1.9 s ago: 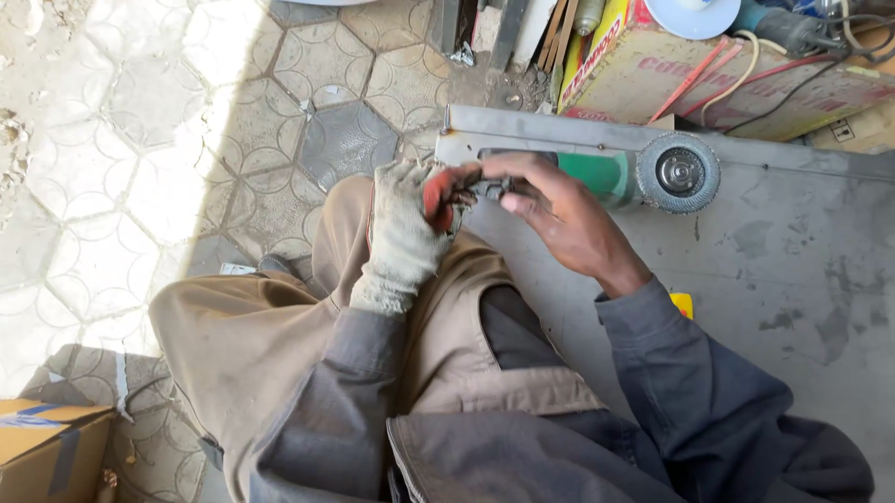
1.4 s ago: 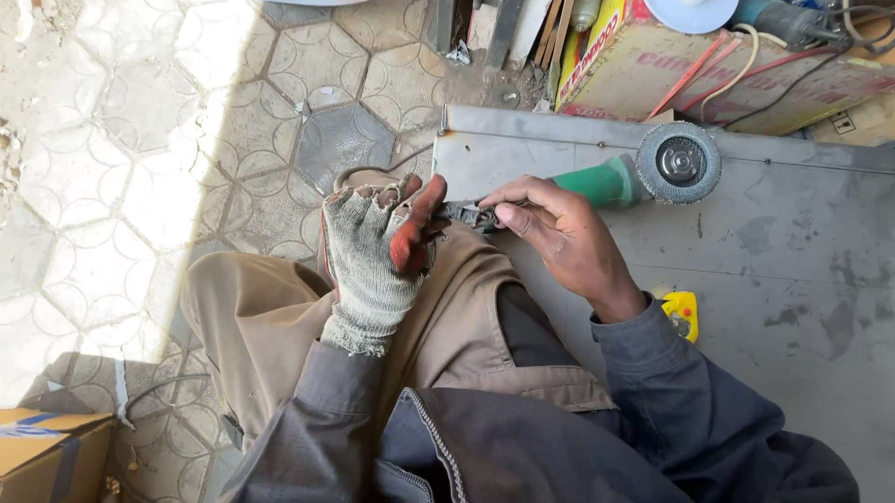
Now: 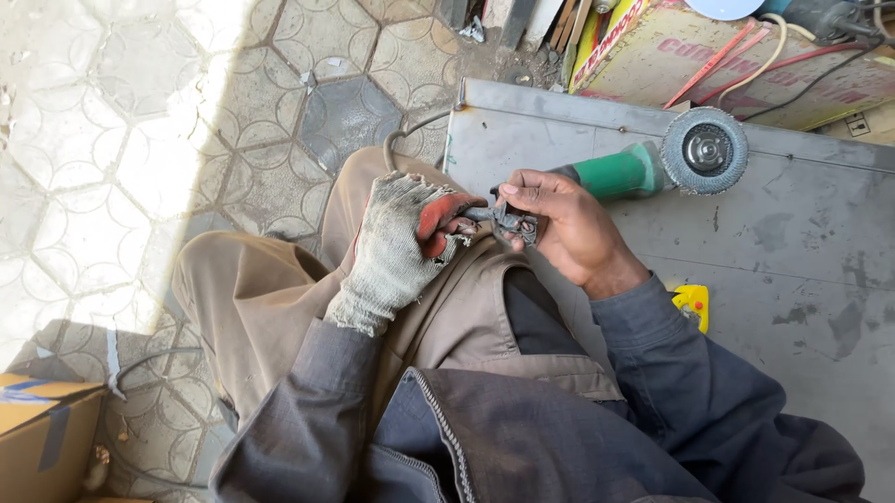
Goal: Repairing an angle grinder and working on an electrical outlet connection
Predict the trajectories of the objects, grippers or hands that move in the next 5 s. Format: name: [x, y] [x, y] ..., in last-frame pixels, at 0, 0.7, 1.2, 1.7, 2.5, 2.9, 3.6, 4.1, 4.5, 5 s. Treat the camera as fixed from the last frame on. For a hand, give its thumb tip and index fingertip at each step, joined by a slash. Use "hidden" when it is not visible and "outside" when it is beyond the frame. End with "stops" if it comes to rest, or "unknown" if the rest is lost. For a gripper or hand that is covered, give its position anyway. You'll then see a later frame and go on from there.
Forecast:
black power cord with taped splice: [503, 218] [500, 164] [494, 200] [473, 213] [480, 208] [470, 199] [474, 228] stops
left hand: [451, 238]/[474, 196] [451, 194]/[459, 170] [475, 206]/[475, 189] [408, 215]/[458, 205] [430, 207]/[462, 197] [456, 207]/[455, 188] [466, 234]/[467, 214] [473, 234]/[477, 212] [467, 220]/[474, 207] [465, 222]/[468, 207]
right hand: [505, 185]/[505, 201] [521, 174]/[525, 146] [514, 204]/[516, 189] [504, 220]/[502, 212] [519, 188]/[499, 185] [499, 203]/[499, 189] [503, 216]/[496, 214] [498, 202]/[492, 189] [506, 215]/[497, 206] [503, 219]/[494, 219]

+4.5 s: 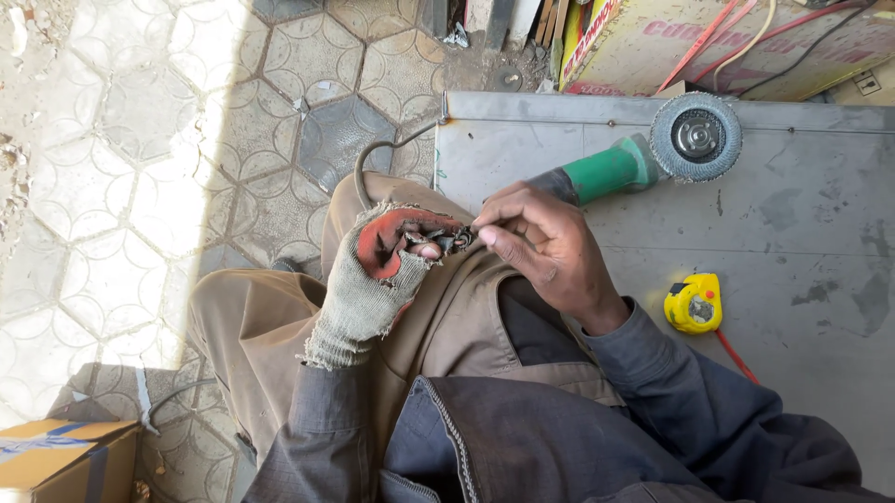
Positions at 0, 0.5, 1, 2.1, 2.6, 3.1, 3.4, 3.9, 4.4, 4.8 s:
black power cord with taped splice: [454, 240] [455, 247] [453, 247] [456, 244] [460, 259] [440, 243] [454, 247] [445, 227] [441, 209] [443, 205]
left hand: [450, 239]/[456, 225] [448, 240]/[450, 225] [451, 243]/[453, 226] [419, 248]/[431, 220] [453, 252]/[459, 227] [426, 252]/[417, 198] [420, 244]/[431, 216] [444, 218]/[432, 183] [428, 195]/[428, 207] [425, 187]/[437, 205]
right hand: [488, 230]/[479, 221] [484, 234]/[475, 235] [480, 227]/[471, 227] [475, 207]/[464, 231] [482, 176]/[482, 185] [474, 218]/[451, 218] [461, 231]/[460, 243] [479, 206]/[451, 213] [450, 216]/[455, 201] [463, 196]/[460, 194]

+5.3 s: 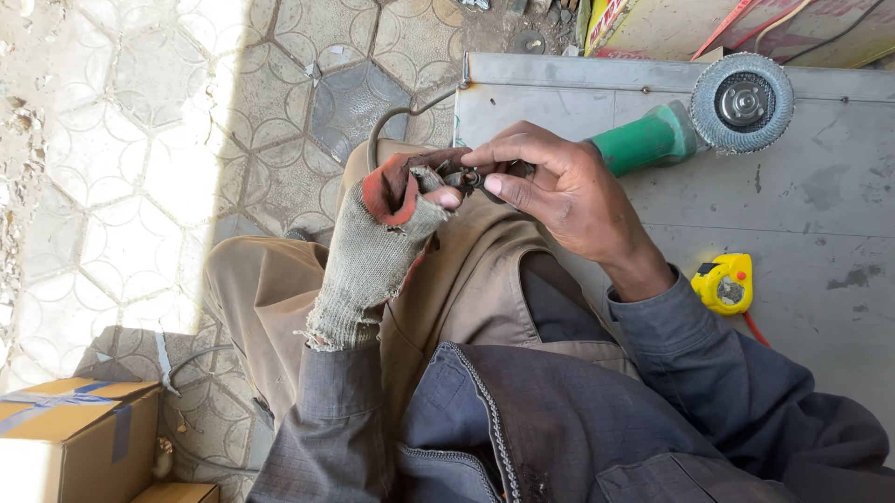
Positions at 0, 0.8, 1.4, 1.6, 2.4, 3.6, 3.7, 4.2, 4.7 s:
black power cord with taped splice: [467, 179] [451, 192] [442, 186] [445, 180] [449, 166] [476, 182] [477, 187] [458, 171] [450, 167]
left hand: [480, 183]/[459, 171] [424, 182]/[436, 156] [418, 186]/[438, 163] [419, 209]/[440, 144] [440, 163]/[436, 116] [459, 201]/[473, 158] [470, 204]/[473, 164] [448, 181]/[446, 163] [458, 169]/[445, 128]
right hand: [489, 183]/[471, 161] [464, 216]/[462, 184] [466, 193]/[462, 175] [473, 182]/[469, 156] [482, 183]/[485, 183] [491, 186]/[493, 192] [490, 191]/[493, 199] [472, 182]/[470, 180] [468, 169]/[461, 173]

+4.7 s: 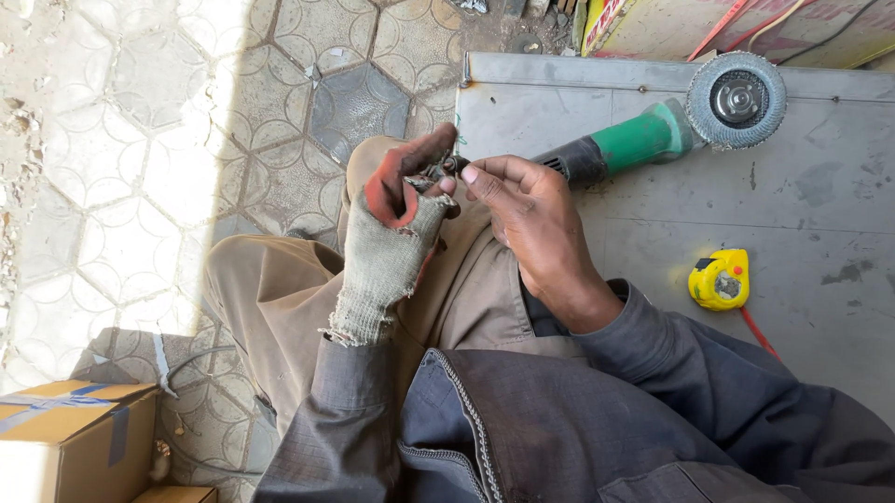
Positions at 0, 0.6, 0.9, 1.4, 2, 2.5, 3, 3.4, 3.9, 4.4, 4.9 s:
black power cord with taped splice: [449, 166] [457, 175] [449, 170] [444, 172] [459, 186] [457, 176] [458, 184] [457, 181] [458, 185] [463, 195] [437, 195]
left hand: [458, 168]/[443, 127] [451, 146]/[439, 176] [450, 141]/[448, 167] [450, 157]/[430, 169] [464, 164]/[457, 173] [467, 192]/[462, 163] [458, 176]/[450, 173] [451, 172]/[448, 179] [455, 172]/[452, 181] [466, 196]/[440, 219] [426, 181]/[413, 216]
right hand: [467, 168]/[459, 173] [462, 190]/[470, 189] [453, 184]/[456, 188] [442, 184]/[441, 184] [469, 195]/[463, 194] [479, 178]/[474, 165] [477, 191]/[479, 191] [478, 194]/[474, 187] [459, 190]/[468, 181] [469, 196]/[501, 216] [437, 227]/[455, 222]

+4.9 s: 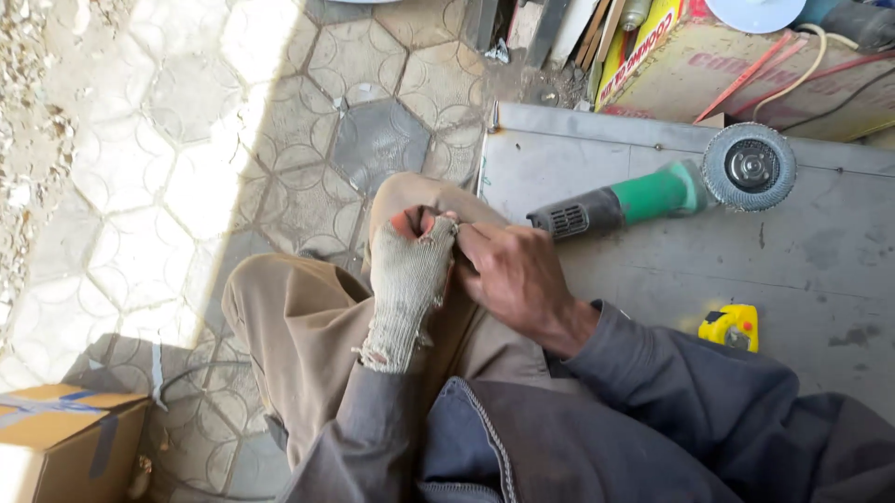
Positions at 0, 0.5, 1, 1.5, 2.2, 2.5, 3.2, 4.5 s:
black power cord with taped splice: [456, 228] [464, 216] [460, 231] [453, 238] [453, 261] [456, 271] [443, 262] [405, 235]
left hand: [446, 214]/[431, 245] [464, 199]/[453, 194] [461, 218]/[460, 214] [442, 234]/[446, 209] [454, 268]/[448, 238] [451, 286]/[447, 254] [453, 275]/[440, 256] [386, 240]/[385, 233]
right hand: [454, 257]/[471, 254] [464, 221]/[467, 201] [458, 245]/[467, 234] [478, 255]/[465, 239] [467, 248]/[448, 255] [461, 229]/[460, 248] [462, 255]/[455, 243] [652, 180]/[679, 170]

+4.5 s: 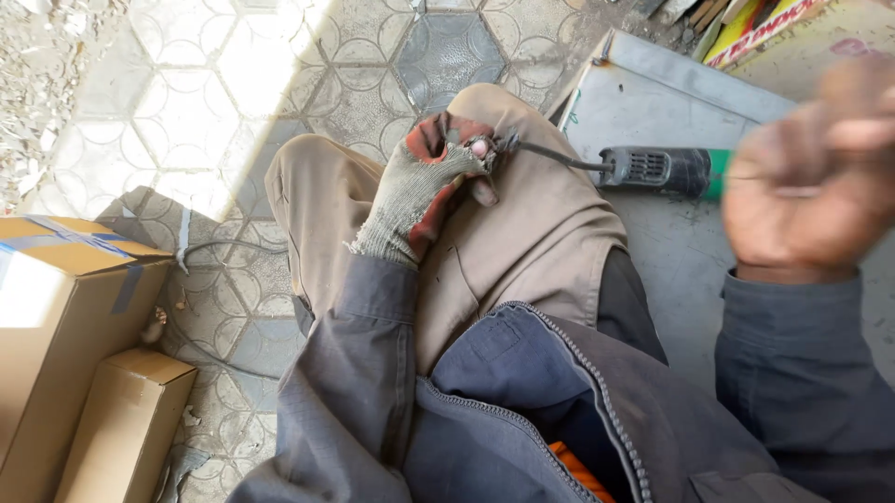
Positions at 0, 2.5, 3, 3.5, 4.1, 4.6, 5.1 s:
black power cord with taped splice: [503, 145] hidden hidden [526, 174] [525, 169] [527, 157] [531, 178]
left hand: [483, 144]/[480, 139] [358, 230]/[354, 203] [399, 243]/[385, 204] [529, 197]/[525, 134] [498, 177]/[509, 104] [502, 172]/[500, 131] [518, 187]/[530, 163]

